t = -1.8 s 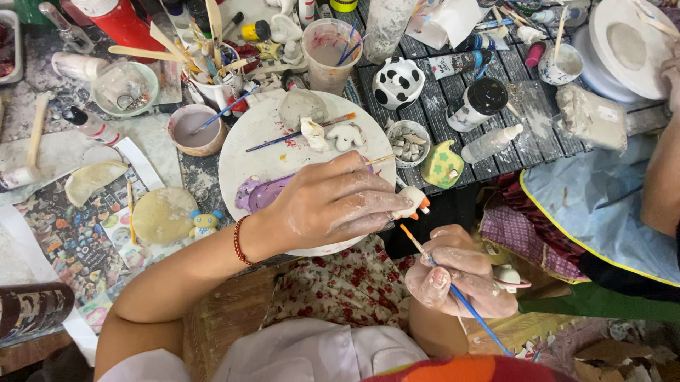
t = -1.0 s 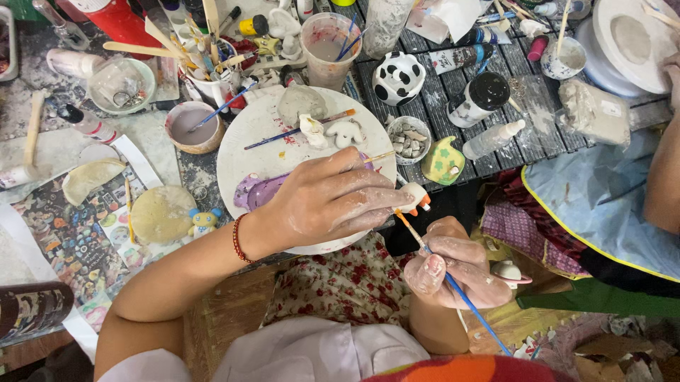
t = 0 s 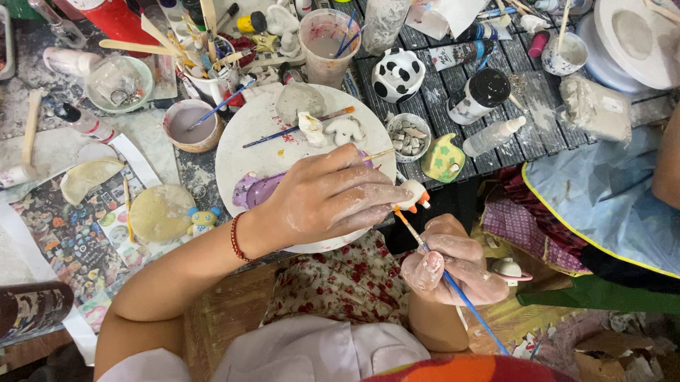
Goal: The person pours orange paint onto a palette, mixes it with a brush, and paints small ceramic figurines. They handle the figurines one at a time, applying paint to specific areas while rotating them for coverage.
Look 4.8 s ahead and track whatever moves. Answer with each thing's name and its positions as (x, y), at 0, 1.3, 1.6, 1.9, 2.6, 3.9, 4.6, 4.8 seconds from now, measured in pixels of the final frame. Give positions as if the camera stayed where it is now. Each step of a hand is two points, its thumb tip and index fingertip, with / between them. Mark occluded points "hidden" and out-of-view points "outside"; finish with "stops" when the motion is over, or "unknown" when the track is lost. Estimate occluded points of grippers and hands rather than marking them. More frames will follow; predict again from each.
small white and orange ceramic figurine: (412, 194) (401, 233) (402, 231) (398, 228) (396, 229) stops
long blue paintbrush with orange tip: (450, 281) (502, 234) (521, 255) (514, 252) (516, 251) (512, 249) stops
left hand: (385, 210)/(408, 191) (391, 247)/(392, 227) (391, 245)/(389, 226) stops
right hand: (433, 259)/(459, 264) (479, 234)/(486, 223) (462, 245)/(475, 237) (449, 244)/(461, 234) (461, 244)/(477, 232) (452, 231)/(453, 231) (449, 238)/(461, 225) (452, 232)/(458, 224)

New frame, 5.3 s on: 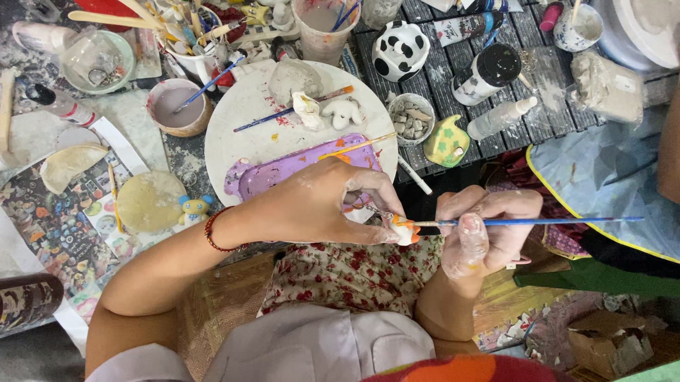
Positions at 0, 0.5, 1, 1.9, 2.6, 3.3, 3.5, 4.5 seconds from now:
small white and orange ceramic figurine: (404, 230) (401, 231) (402, 232) (404, 234) (403, 231) (411, 190) (417, 188) (422, 193)
long blue paintbrush with orange tip: (525, 222) (512, 215) (524, 225) (522, 221) (530, 230) (485, 216) (492, 213) (493, 220)
left hand: (389, 240)/(395, 218) (387, 242)/(394, 219) (391, 245)/(394, 223) (389, 246)/(398, 223) (387, 244)/(401, 220) (392, 213)/(405, 177) (389, 209)/(413, 147) (387, 208)/(391, 190)
right hand: (469, 216)/(492, 208) (457, 210)/(478, 204) (474, 217)/(494, 209) (469, 214)/(491, 204) (504, 224)/(511, 206) (416, 206)/(473, 204) (426, 200)/(476, 200) (433, 203)/(481, 209)

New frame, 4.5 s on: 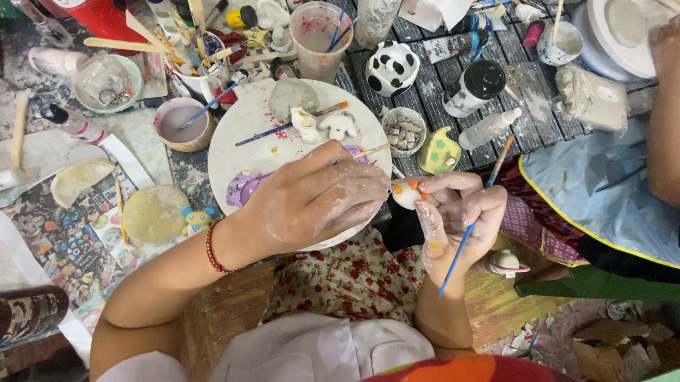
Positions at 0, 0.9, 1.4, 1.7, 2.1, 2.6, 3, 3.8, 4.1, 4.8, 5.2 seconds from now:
small white and orange ceramic figurine: (408, 193) (387, 204) (387, 205) (387, 209) stops
long blue paintbrush with orange tip: (475, 216) (456, 208) (500, 230) (503, 245) (489, 249) (489, 238) stops
left hand: (376, 206)/(378, 189) (377, 202)/(346, 186) (375, 194)/(333, 166) (374, 198)/(333, 169) (375, 202)/(337, 174) (377, 204)/(339, 177) (378, 205)/(336, 180) stops
right hand: (420, 203)/(464, 207) (431, 186)/(451, 191) (505, 237)/(505, 219) (481, 249)/(494, 230) (464, 242)/(484, 230) (471, 239)/(486, 226) (466, 234)/(483, 221) (469, 228)/(486, 220) stops

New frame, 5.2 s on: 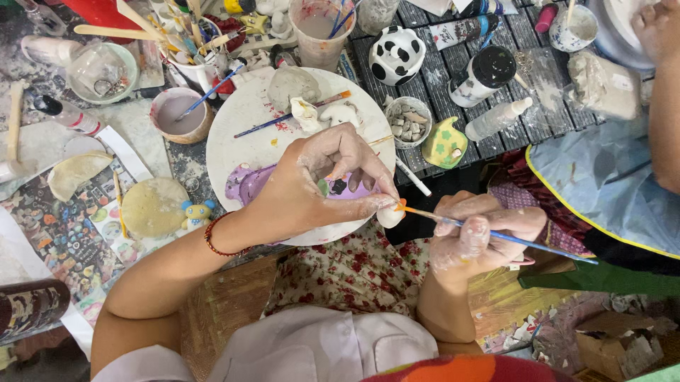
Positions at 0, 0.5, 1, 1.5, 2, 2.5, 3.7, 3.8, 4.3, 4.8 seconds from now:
small white and orange ceramic figurine: (391, 212) (390, 200) (412, 186) (423, 186) (428, 188) (427, 187) (421, 200) (419, 202) (402, 199) (367, 180)
long blue paintbrush with orange tip: (496, 235) (455, 215) (474, 218) (490, 221) (499, 222) (496, 214) (479, 213) (475, 215) (486, 205) (506, 187)
left hand: (381, 205)/(333, 178) (380, 193)/(328, 169) (380, 186)/(333, 181) (379, 179)/(354, 160) (373, 178)/(367, 145) (380, 177)/(385, 149) (366, 206)/(393, 184) (367, 208)/(392, 190) (368, 205)/(371, 187) (338, 184)/(346, 169)
right hand: (474, 226)/(493, 221) (416, 207)/(446, 201) (399, 195)/(457, 205) (407, 196)/(473, 208) (415, 198)/(478, 211) (414, 196)/(477, 203) (418, 215)/(463, 206) (419, 214)/(459, 201) (493, 200)/(466, 183) (535, 184)/(494, 182)

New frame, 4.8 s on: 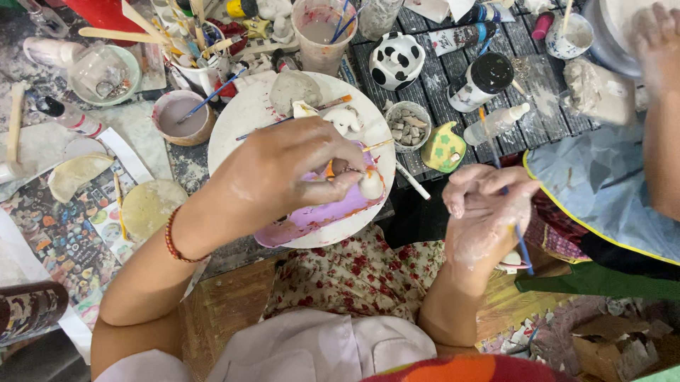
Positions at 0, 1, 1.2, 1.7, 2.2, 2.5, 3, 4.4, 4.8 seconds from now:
small white and orange ceramic figurine: (372, 185) (327, 160) (320, 158) (320, 163) (333, 181) (336, 193) (340, 202) (347, 195) (354, 192)
long blue paintbrush with orange tip: (506, 192) (440, 184) (417, 176) (386, 170) (400, 165) (469, 220) (437, 247) (491, 229) (505, 228)
left hand: (343, 188)/(352, 174) (327, 165)/(316, 146) (319, 164)/(309, 143) (319, 165)/(312, 148) (329, 181)/(324, 166) (331, 193)/(325, 169) (330, 201)/(326, 174) (340, 194)/(336, 173) (344, 187)/(344, 169)
right hand: (534, 189)/(494, 187) (431, 167)/(414, 164) (383, 166)/(392, 164) (362, 169)/(369, 165) (376, 161)/(379, 162) (458, 218)/(458, 202) (429, 240)/(438, 229) (489, 242)/(497, 215) (525, 256)/(505, 211)

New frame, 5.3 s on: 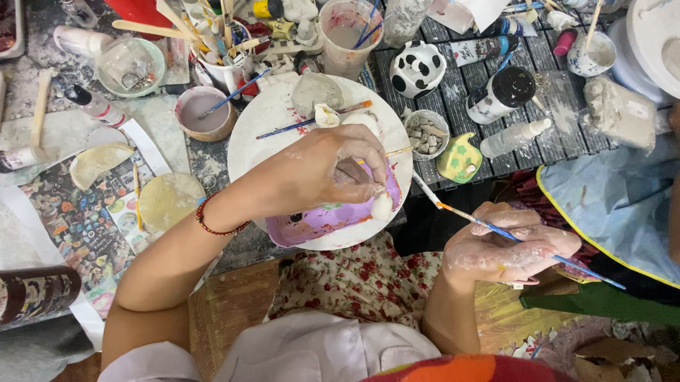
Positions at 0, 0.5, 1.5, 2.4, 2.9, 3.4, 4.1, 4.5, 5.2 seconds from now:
small white and orange ceramic figurine: (381, 206) (388, 209) (397, 214) (396, 217) stops
long blue paintbrush with orange tip: (530, 246) (523, 247) (506, 258) (495, 247) (502, 244) (493, 243) (494, 244) (494, 243) (494, 236)
left hand: (372, 199)/(377, 183) (380, 205)/(388, 190) (390, 210)/(399, 195) (392, 212)/(395, 194) (395, 214)/(396, 196) stops
right hand: (547, 248)/(525, 229) (536, 262)/(519, 230) (495, 230)/(514, 258) (496, 242)/(496, 233) (476, 226)/(491, 231) (466, 231)/(477, 227) (502, 242)/(492, 228) (480, 241)/(494, 230) (481, 227)/(496, 227)

